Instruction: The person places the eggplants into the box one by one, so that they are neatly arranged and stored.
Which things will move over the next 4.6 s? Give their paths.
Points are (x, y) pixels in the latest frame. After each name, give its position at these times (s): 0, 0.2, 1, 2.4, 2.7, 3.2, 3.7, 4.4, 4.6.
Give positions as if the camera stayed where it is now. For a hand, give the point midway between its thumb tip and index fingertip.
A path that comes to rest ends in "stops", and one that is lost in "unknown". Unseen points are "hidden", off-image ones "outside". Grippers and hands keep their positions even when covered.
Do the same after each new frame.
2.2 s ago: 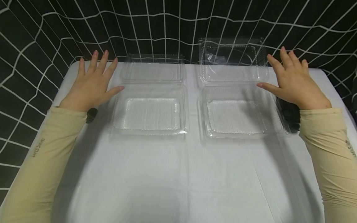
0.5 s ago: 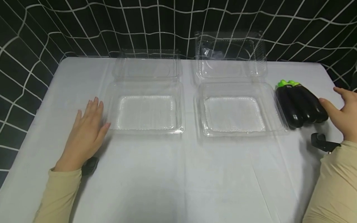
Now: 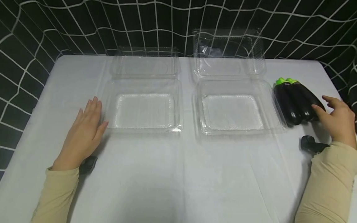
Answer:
dark purple eggplant with green stem: (308, 98) (308, 98) (310, 99) (317, 96) (320, 91) (316, 84) (300, 79) (289, 76) (281, 76)
right hand: (316, 101) (314, 102) (314, 104) (319, 102) (322, 97) (319, 91) (305, 87) (296, 84) (289, 83)

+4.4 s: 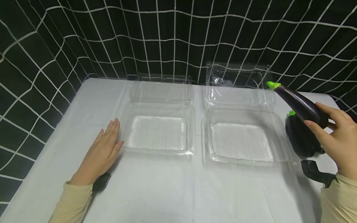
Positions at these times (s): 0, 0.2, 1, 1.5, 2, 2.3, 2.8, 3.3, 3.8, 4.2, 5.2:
dark purple eggplant with green stem: (300, 105) (291, 105) (232, 100) (198, 102) (169, 109) (169, 111) (183, 105) (169, 116) (162, 128) (157, 135) (158, 139)
right hand: (307, 113) (300, 112) (247, 109) (216, 109) (189, 114) (189, 115) (202, 110) (189, 119) (180, 130) (176, 135) (177, 137)

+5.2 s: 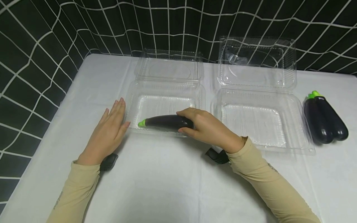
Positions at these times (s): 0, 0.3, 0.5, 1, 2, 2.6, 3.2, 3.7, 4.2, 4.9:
right hand: (186, 121) (186, 120) (187, 118) (196, 114) (219, 111) (229, 108) (236, 109) (241, 110) (241, 111) (232, 110)

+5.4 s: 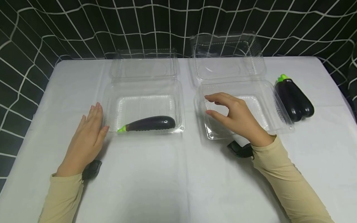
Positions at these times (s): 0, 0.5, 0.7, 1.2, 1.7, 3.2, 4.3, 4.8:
right hand: (212, 106) (225, 99) (230, 99) (239, 98) (253, 94) (296, 84) (306, 95) (302, 99)

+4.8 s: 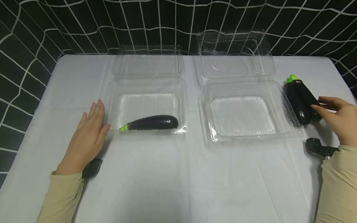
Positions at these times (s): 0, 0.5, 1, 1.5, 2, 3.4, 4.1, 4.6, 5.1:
dark purple eggplant with green stem: (307, 98) (307, 98) (305, 98) (305, 97) (307, 97) (323, 91) (326, 84) (325, 80) (310, 75)
right hand: (311, 101) (309, 103) (308, 104) (308, 104) (310, 104) (324, 100) (329, 95) (328, 91) (318, 87)

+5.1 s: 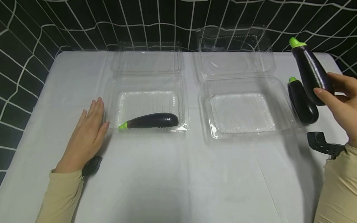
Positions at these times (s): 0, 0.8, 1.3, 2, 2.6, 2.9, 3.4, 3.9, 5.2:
dark purple eggplant with green stem: (312, 71) (299, 72) (295, 73) (282, 83) (267, 86) (256, 85) (233, 80) (203, 85) (150, 107)
right hand: (319, 83) (307, 83) (304, 85) (295, 90) (282, 94) (272, 94) (251, 90) (223, 92) (173, 108)

